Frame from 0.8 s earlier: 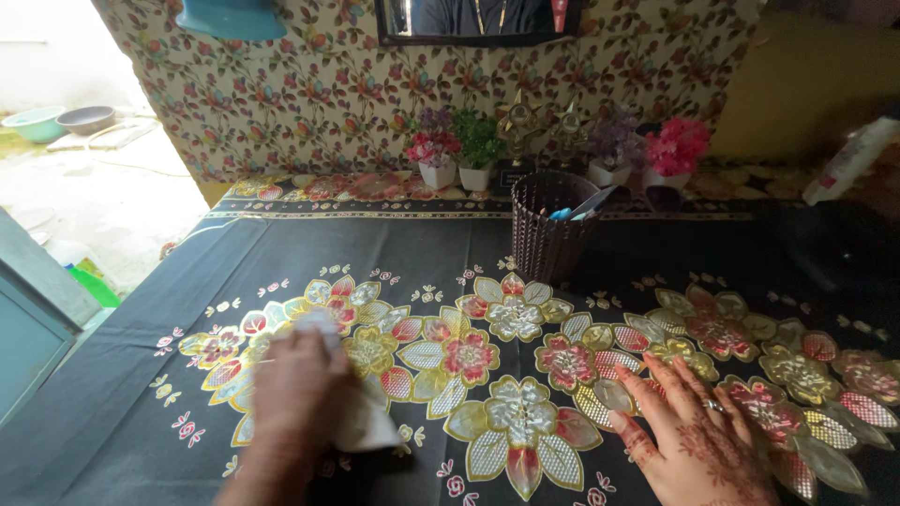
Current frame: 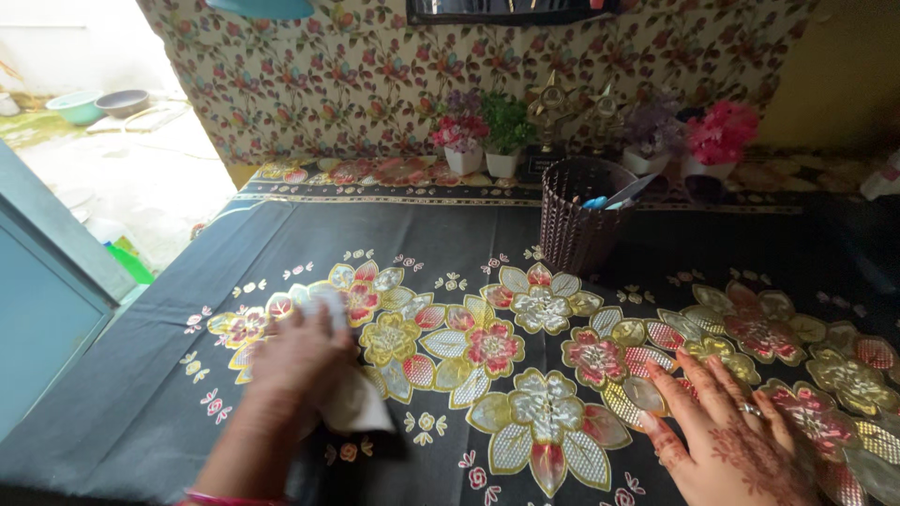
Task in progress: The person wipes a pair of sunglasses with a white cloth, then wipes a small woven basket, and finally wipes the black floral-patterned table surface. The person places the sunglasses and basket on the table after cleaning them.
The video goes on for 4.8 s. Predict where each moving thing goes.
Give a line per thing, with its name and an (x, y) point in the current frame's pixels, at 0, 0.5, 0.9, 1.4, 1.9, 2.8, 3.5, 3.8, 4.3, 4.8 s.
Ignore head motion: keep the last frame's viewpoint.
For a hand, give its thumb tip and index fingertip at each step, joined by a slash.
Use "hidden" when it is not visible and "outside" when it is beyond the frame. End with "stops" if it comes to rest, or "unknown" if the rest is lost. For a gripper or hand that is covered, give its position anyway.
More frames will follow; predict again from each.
white cloth: (342, 379) (606, 389) (368, 396) (547, 396) (517, 407) (533, 443) (516, 428) (463, 406) (571, 415) (309, 405)
left hand: (340, 327)/(318, 305) (603, 413)/(597, 369) (373, 345)/(358, 307) (525, 436)/(527, 379) (511, 377)/(500, 345) (552, 406)/(551, 348) (516, 381)/(519, 343) (473, 356)/(464, 337) (537, 452)/(545, 401) (312, 342)/(299, 306)
right hand: (650, 428)/(658, 365) (647, 419)/(649, 358) (647, 421)/(649, 356) (628, 400)/(633, 335) stops

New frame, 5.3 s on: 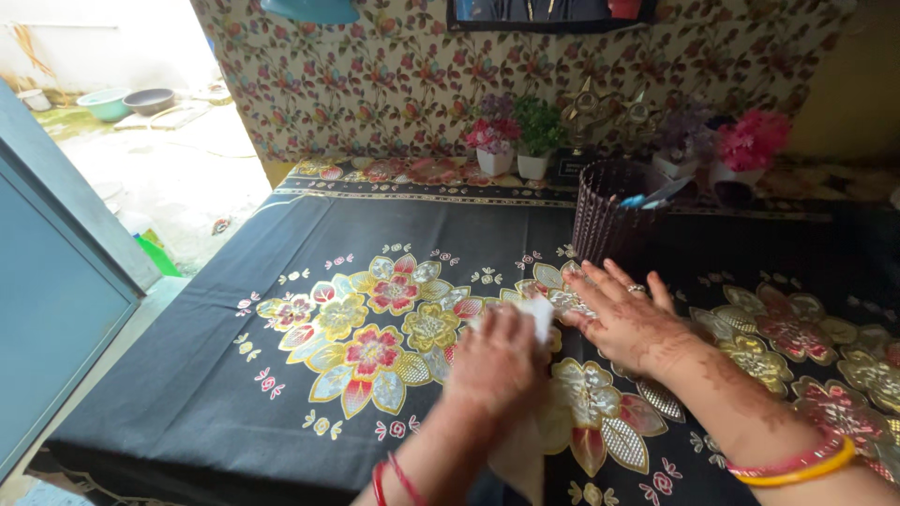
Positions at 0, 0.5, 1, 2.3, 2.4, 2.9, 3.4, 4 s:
white cloth: (526, 401) (550, 371) (396, 325) (462, 382) (389, 380) (436, 395) (420, 400) (552, 324)
left hand: (535, 345)/(521, 322) (556, 311)/(541, 284) (401, 276)/(385, 254) (456, 336)/(451, 311) (388, 332)/(378, 313) (442, 344)/(415, 315) (344, 304)/(363, 270) (341, 342)/(324, 311)
right hand: (575, 318)/(571, 271) (579, 316)/(577, 277) (585, 314)/(575, 276) (580, 313)/(571, 275) (579, 313)/(570, 274) (582, 309)/(576, 274) (438, 339)/(424, 310) (480, 341)/(483, 301)

